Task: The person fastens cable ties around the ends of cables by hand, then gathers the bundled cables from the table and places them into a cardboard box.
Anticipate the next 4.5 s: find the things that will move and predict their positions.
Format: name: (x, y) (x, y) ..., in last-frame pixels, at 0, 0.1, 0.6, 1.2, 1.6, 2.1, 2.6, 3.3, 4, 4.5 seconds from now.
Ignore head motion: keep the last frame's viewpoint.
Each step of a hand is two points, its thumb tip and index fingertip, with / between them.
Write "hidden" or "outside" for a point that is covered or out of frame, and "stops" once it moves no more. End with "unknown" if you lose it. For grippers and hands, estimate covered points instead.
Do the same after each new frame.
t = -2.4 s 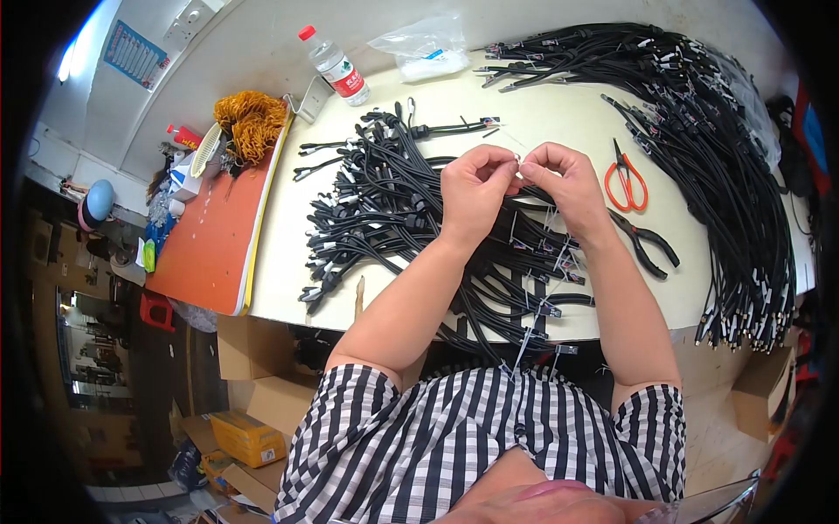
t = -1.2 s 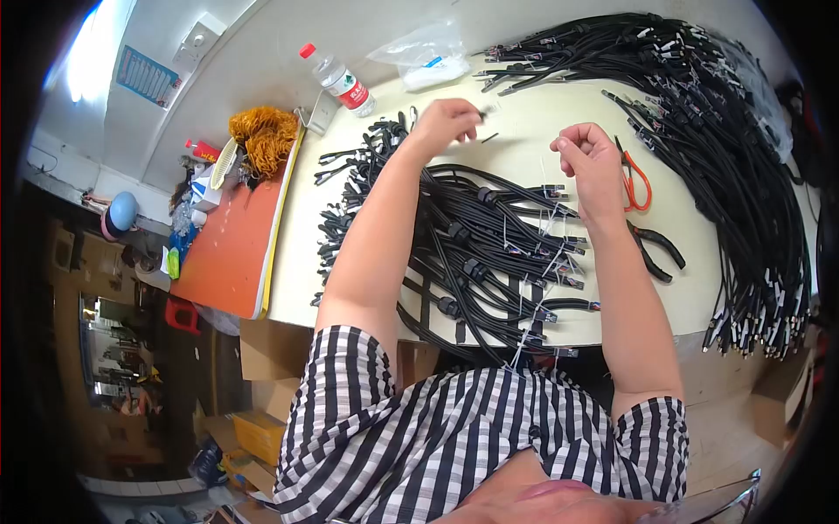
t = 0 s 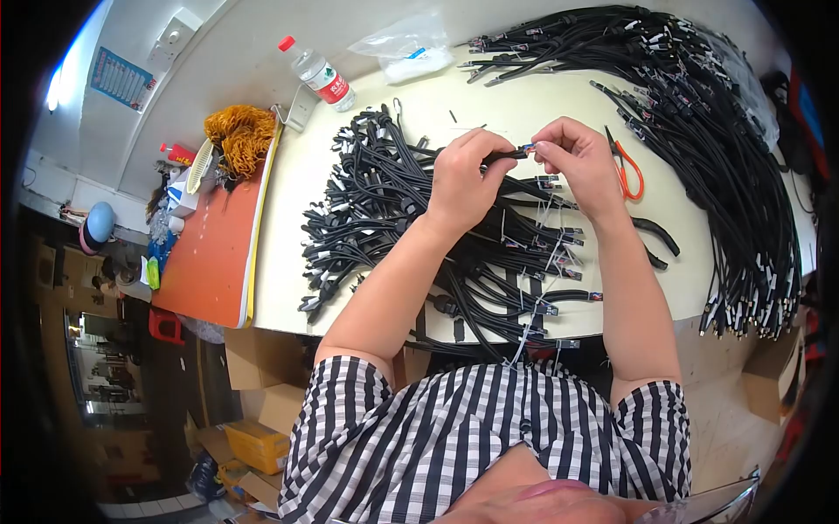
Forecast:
black cable with connector ends: (498, 156) (496, 157) (492, 156) (493, 161) (489, 162) (487, 165) (478, 160) (470, 164) (468, 163) (464, 160)
left hand: (509, 161)/(509, 149) (506, 160)/(504, 148) (507, 158)/(509, 142) (515, 163)/(513, 148) (510, 164)/(511, 152) (506, 165)/(507, 155) (500, 162)/(501, 156) (499, 162)/(499, 157) (498, 159)/(496, 155) (492, 154)/(489, 149)
right hand: (540, 145)/(534, 143) (537, 148)/(533, 146) (536, 147)/(532, 145) (534, 147)/(531, 147) (529, 153)/(523, 151) (524, 162)/(520, 155) (521, 160)/(519, 155) (520, 163)/(513, 156) (518, 163)/(509, 154) (520, 158)/(513, 147)

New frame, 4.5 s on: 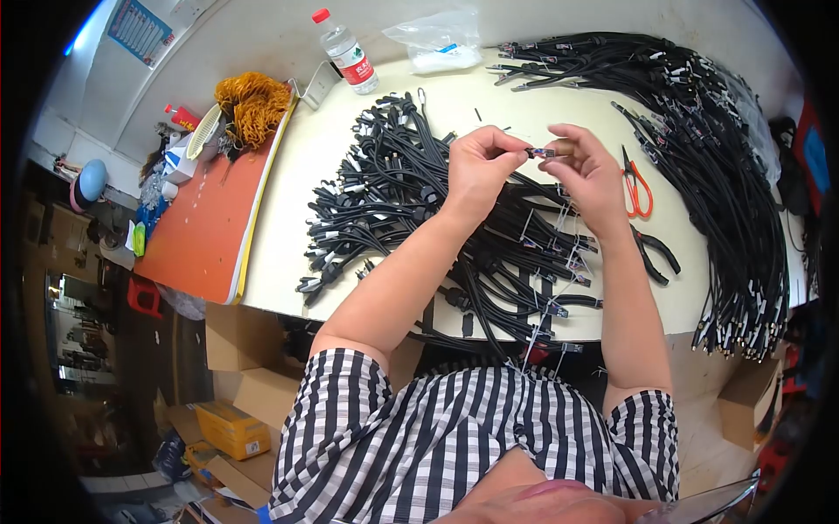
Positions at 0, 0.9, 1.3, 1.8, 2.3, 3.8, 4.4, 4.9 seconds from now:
black cable with connector ends: (505, 155) (507, 156) (507, 158) (509, 160) (510, 157) (529, 177) stops
white cable tie: hidden hidden hidden hidden (530, 164) (554, 164) (552, 161) (560, 156)
left hand: (525, 154)/(523, 149) (527, 160)/(524, 152) (530, 160)/(526, 156) (530, 160)/(527, 157) (524, 154)/(522, 151) (541, 184)/(544, 176) (545, 184)/(541, 175) (546, 182)/(552, 173)
right hand: (550, 162)/(546, 150) (571, 147)/(572, 142) (560, 155)/(562, 152) (551, 161)/(556, 158) (536, 167)/(539, 166) (556, 157)/(560, 157) (556, 161)/(555, 160) (559, 157)/(560, 164)

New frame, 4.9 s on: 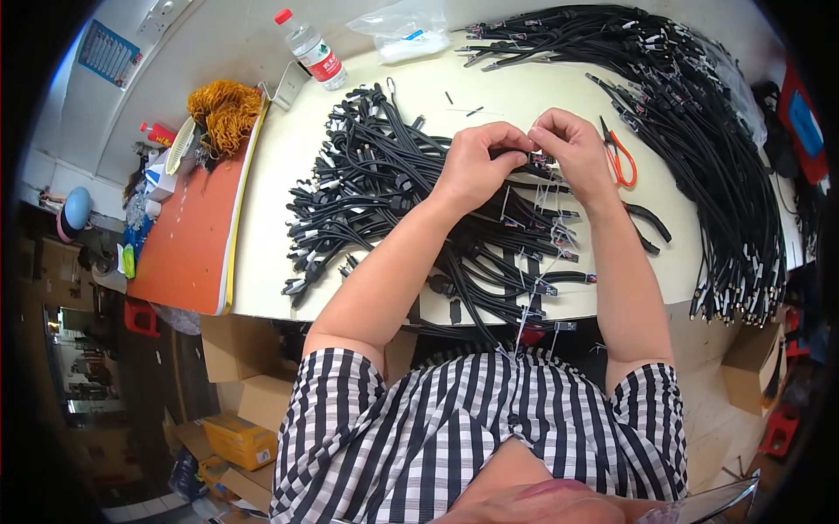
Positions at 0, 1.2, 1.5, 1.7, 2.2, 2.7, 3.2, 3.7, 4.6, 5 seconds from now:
white cable tie: (535, 131) (536, 120) (531, 137) (537, 137) (523, 122) (527, 143) (526, 132) (533, 148) (546, 150) (553, 144)
left hand: (523, 159)/(527, 148) (516, 147)/(513, 140) (517, 148)/(512, 141) (516, 148)/(512, 145) (520, 144)/(518, 128) (512, 148)/(510, 132) (519, 160)/(520, 146) (526, 154)/(527, 150) (537, 151)/(531, 135) (541, 159)/(541, 143)
right hand: (533, 132)/(535, 139) (537, 135)/(534, 127) (541, 142)/(537, 137) (534, 147)/(529, 142) (534, 133)/(531, 128) (534, 147)/(537, 133) (529, 137)/(528, 133) (533, 130)/(533, 137) (556, 109)/(554, 117) (555, 112)/(556, 125)

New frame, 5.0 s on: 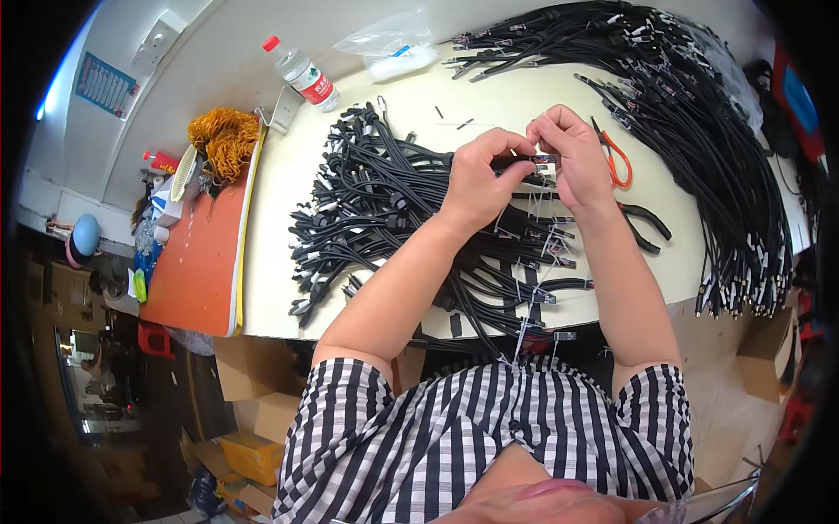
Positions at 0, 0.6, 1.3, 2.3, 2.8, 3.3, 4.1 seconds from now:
black cable with connector ends: (507, 162) (510, 168) (470, 134) stops
thin-framed eyeglasses: hidden hidden hidden (609, 236) (593, 233) (599, 238) (377, 112)
left hand: (530, 168)/(528, 152) (529, 174)/(530, 159) (326, 80)/(337, 51) (515, 198)/(518, 188) (528, 213)/(540, 211) (544, 221)/(553, 212) (354, 118)/(351, 121)
right hand: (540, 119)/(542, 132) (535, 127)/(540, 140) (720, 93)/(703, 72) (676, 226)/(682, 223) (639, 237)/(641, 231) (643, 234)/(643, 230) (619, 249)/(615, 241)

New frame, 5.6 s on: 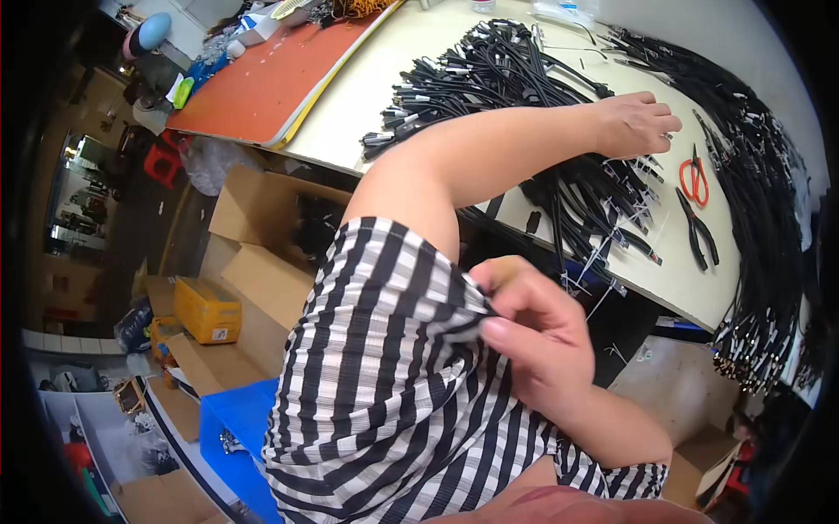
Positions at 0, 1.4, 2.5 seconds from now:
left hand: (645, 145)/(652, 145) (666, 155)/(667, 140) (662, 154)/(666, 143)
right hand: (488, 331)/(498, 328) (612, 353)/(541, 333) (534, 326)/(431, 311)

